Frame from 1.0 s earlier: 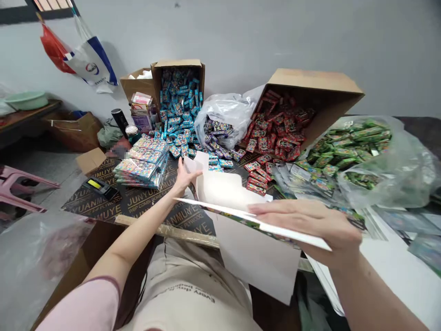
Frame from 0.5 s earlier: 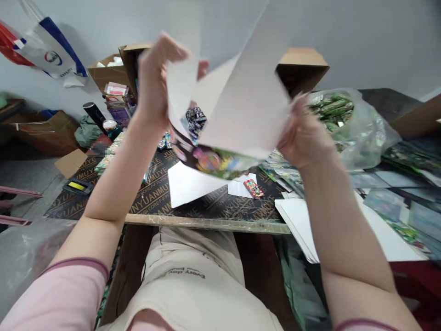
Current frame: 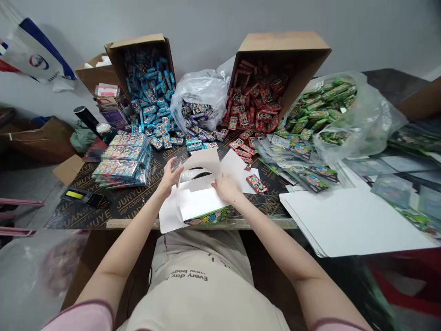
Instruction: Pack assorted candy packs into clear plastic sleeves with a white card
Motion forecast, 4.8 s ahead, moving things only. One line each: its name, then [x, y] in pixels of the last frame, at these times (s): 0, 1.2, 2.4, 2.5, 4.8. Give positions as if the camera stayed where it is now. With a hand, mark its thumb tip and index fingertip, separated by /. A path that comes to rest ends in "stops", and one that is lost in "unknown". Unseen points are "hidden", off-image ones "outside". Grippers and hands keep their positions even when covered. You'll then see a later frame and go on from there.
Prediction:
green printed cardboard display box: [201, 191] [195, 200] [210, 179] [207, 171] [217, 184]
stack of filled candy sleeves: [124, 154] [124, 154] [124, 154] [124, 154] [173, 177]
left hand: [177, 162]/[176, 158] [184, 199]/[187, 188] [212, 221]/[213, 223] [206, 221]/[204, 214] [168, 191]/[169, 184]
right hand: [213, 183]/[217, 184] [199, 171]/[195, 174] unknown

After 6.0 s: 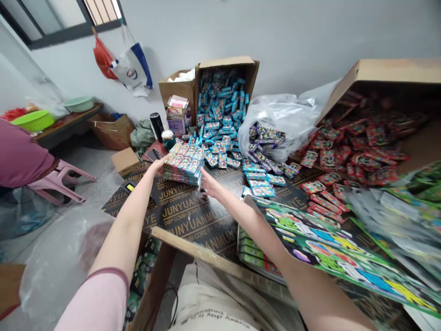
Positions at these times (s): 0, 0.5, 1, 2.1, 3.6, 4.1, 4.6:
stack of filled candy sleeves: hidden [186, 184] [197, 196] [194, 192] [193, 200] [209, 220] [249, 271]

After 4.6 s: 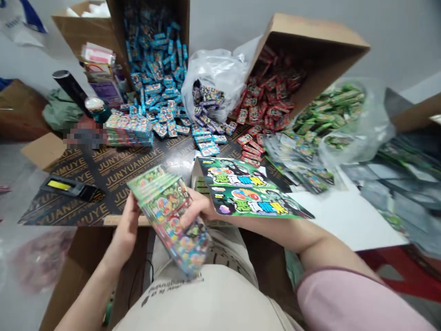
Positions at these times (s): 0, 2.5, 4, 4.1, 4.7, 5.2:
stack of filled candy sleeves: [171, 219] [222, 179] [221, 173] [223, 174] [224, 177] [219, 171]
left hand: [138, 206]/[137, 183] [209, 164]/[204, 161] [207, 156]/[207, 156] [208, 159]/[208, 153] [212, 180]/[212, 158] [204, 155]/[206, 157]
right hand: [176, 224]/[158, 184] [235, 160]/[241, 162] [235, 163]/[231, 157] [236, 164]/[231, 157] [236, 165]/[232, 160] [233, 162]/[231, 160]

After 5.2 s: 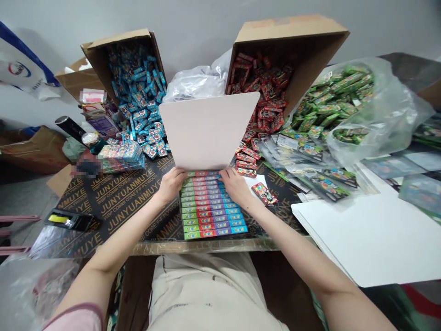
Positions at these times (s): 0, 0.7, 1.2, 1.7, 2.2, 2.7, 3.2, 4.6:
green printed cardboard display box: [209, 182] [209, 182] [209, 182] [209, 182] [200, 181] [197, 227] [199, 204] [202, 194]
stack of filled candy sleeves: [214, 222] [214, 222] [214, 222] [214, 222] [203, 211] hidden hidden hidden
stack of filled candy sleeves: [205, 188] [204, 187] [206, 187] [206, 188] [199, 181] hidden hidden hidden
left hand: [185, 175]/[190, 175] [188, 175]/[190, 174] [186, 181]/[189, 176] [194, 186]/[191, 176] [179, 191]/[171, 179] [182, 221]/[187, 198] [185, 226]/[185, 202] [189, 228]/[198, 214]
right hand: [220, 177]/[219, 175] [216, 176]/[216, 173] [224, 177]/[216, 173] [218, 184]/[215, 172] [223, 189]/[226, 173] [265, 228]/[237, 231] [226, 223]/[231, 230] [230, 217]/[219, 205]

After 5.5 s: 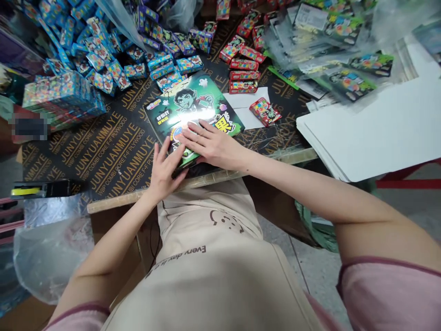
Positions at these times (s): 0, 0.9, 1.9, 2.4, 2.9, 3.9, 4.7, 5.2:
green printed cardboard display box: [193, 118] [193, 117] [141, 145] [141, 145] [141, 145] [141, 145] [150, 154] [150, 156]
left hand: [188, 170]/[188, 147] [204, 165]/[204, 140] [101, 181]/[73, 175] [67, 190]/[59, 193] [66, 190]/[59, 193] [117, 220]/[85, 207] [154, 201]/[150, 185] [161, 206]/[149, 187]
right hand: [196, 157]/[176, 140] [216, 145]/[206, 112] [104, 152]/[83, 120] unknown

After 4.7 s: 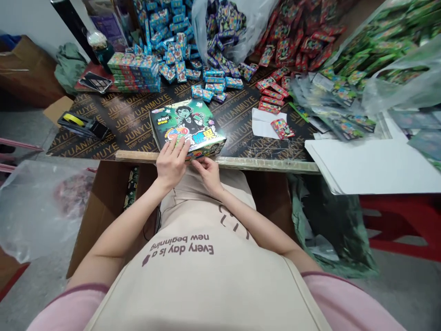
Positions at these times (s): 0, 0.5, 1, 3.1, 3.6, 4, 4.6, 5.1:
clear plastic sleeve with printed header: hidden hidden hidden hidden hidden [328, 89] [328, 89] [298, 79]
left hand: [187, 158]/[191, 141] [192, 163]/[191, 142] [190, 161]/[178, 143] unknown
right hand: [192, 160]/[193, 165] [204, 158]/[209, 165] [201, 118]/[197, 118] [145, 153]/[141, 138] [194, 119]/[197, 105] [329, 99]/[349, 88] [320, 70]/[331, 69] [315, 66]/[346, 55]

